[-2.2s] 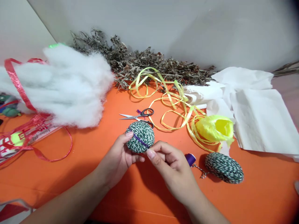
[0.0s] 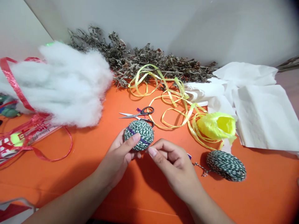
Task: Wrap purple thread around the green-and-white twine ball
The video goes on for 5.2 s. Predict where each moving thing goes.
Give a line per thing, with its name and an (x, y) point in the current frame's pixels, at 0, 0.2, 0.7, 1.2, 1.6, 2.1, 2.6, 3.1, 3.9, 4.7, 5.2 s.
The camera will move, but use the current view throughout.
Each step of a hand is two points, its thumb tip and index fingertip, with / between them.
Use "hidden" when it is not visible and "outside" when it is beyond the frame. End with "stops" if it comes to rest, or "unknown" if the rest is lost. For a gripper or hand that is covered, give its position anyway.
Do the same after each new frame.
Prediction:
left hand: (140, 132)/(141, 133) (140, 132)/(142, 133) (146, 138)/(145, 134) (142, 136)/(145, 132) (139, 134)/(144, 133) (141, 135)/(145, 134) (156, 149)/(147, 133) (148, 140)/(146, 132) (142, 136)/(145, 137) (141, 136)/(144, 134) (144, 140)/(147, 138)

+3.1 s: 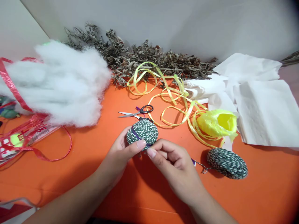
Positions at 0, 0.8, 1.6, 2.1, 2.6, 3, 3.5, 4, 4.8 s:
left hand: (146, 139)/(145, 130) (140, 135)/(144, 136) (140, 134)/(143, 133) (143, 139)/(146, 137) (147, 138)/(146, 130) (144, 137)/(145, 130) (141, 134)/(146, 133) (144, 135)/(146, 133) (138, 133)/(144, 133)
right hand: (146, 148)/(148, 160) (148, 148)/(148, 158) (150, 147)/(149, 158) (148, 149)/(149, 160) (147, 148)/(149, 161) (147, 148)/(147, 159) (147, 148)/(150, 159) (149, 147)/(152, 160) (150, 146)/(155, 159)

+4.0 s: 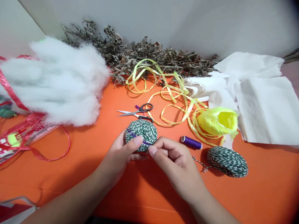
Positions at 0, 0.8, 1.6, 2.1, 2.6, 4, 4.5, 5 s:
left hand: (143, 134)/(146, 132) (137, 131)/(143, 132) (137, 130)/(143, 132) (136, 130)/(144, 133) (142, 133)/(142, 133) (139, 131)/(142, 131) (137, 129)/(141, 136) (140, 131)/(142, 130)

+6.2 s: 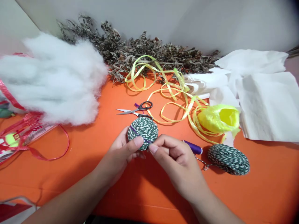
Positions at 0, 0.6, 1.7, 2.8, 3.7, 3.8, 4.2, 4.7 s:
green-and-white twine ball: (143, 133) (142, 133) (138, 129) (150, 142) (159, 158) (159, 158) (158, 158) (157, 156)
left hand: (142, 134)/(145, 131) (142, 133)/(148, 132) (138, 128)/(138, 124) (150, 146)/(147, 128) (163, 185)/(158, 137) (163, 185)/(159, 136) (162, 182)/(157, 137) (163, 174)/(155, 136)
right hand: (149, 144)/(152, 158) (149, 143)/(153, 158) (153, 139)/(151, 143) (168, 139)/(164, 138) (174, 145)/(174, 148) (175, 144)/(174, 146) (172, 144)/(171, 147) (174, 145)/(173, 149)

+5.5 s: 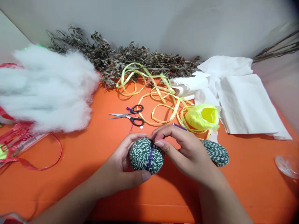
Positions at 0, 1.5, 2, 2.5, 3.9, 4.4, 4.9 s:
left hand: (150, 172)/(146, 138) (150, 174)/(147, 139) (149, 170)/(145, 137) (150, 166)/(147, 142) stops
right hand: (156, 141)/(156, 144) (154, 141)/(155, 146) (152, 142)/(153, 146) stops

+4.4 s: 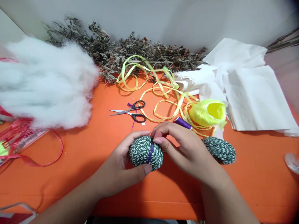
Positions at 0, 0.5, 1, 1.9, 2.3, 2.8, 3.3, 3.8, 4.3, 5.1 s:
green-and-white twine ball: (146, 154) (147, 154) (147, 154) (143, 156) (138, 150) (141, 151) (142, 152) stops
left hand: (154, 165)/(150, 136) (153, 166)/(147, 135) (153, 168)/(150, 138) (151, 159)/(147, 143) (144, 150)/(140, 135) (147, 153)/(144, 136) (149, 156)/(144, 136) (150, 162)/(143, 133) (150, 162)/(145, 136) (149, 162)/(144, 137)
right hand: (154, 140)/(156, 144) (154, 140)/(155, 143) (154, 142)/(156, 145) (151, 146)/(152, 147) (153, 143)/(171, 164) (148, 138)/(144, 132) (146, 141)/(147, 139) (147, 140)/(148, 138) (149, 139)/(150, 139) (149, 139)/(150, 138)

